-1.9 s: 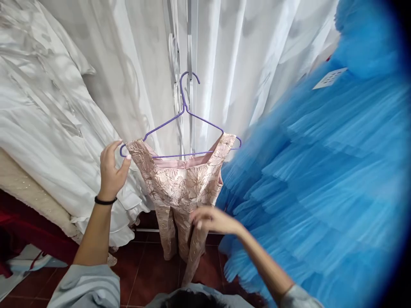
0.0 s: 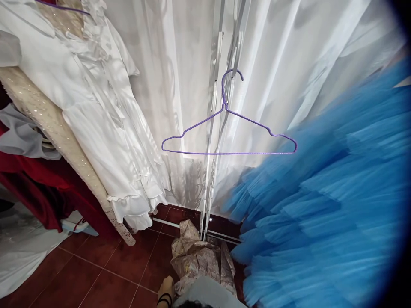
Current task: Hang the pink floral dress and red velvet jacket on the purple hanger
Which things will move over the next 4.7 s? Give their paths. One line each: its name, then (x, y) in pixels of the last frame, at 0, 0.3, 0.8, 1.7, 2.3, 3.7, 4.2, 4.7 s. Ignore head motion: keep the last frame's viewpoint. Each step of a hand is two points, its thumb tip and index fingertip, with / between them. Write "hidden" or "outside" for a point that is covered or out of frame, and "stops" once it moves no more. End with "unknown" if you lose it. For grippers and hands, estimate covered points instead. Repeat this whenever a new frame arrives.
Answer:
pink floral dress: hidden hidden (193, 235) (201, 206) (220, 202) (210, 200) stops
purple hanger: (226, 124) (226, 124) (226, 124) (218, 124) stops

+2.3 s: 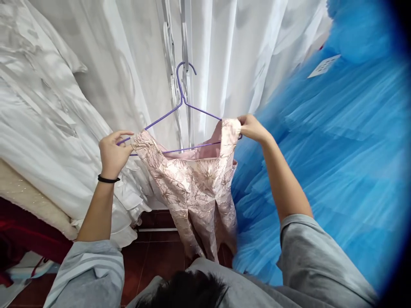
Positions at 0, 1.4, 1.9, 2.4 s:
pink floral dress: (199, 195) (190, 196) stops

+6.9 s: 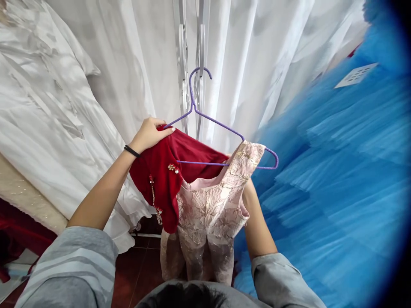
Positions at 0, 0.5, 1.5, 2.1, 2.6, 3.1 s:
red velvet jacket: (164, 175) (177, 169) (206, 171) (203, 168) (196, 176) (195, 173)
purple hanger: (195, 127) (196, 124) (194, 111) stops
left hand: (173, 130)/(164, 135) (172, 131)/(161, 137) (173, 131)/(167, 138) (194, 138)/(188, 148) (187, 176)/(188, 172) (176, 164)/(173, 167)

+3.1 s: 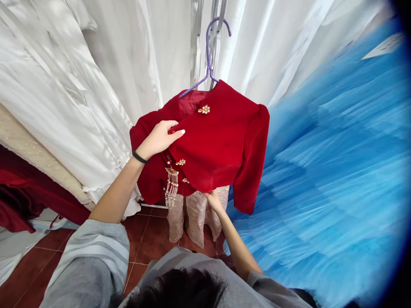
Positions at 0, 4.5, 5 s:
pink floral dress: (195, 214) (200, 184) (199, 177)
left hand: (186, 132)/(183, 136) (156, 150)/(169, 155) (172, 164)/(169, 160)

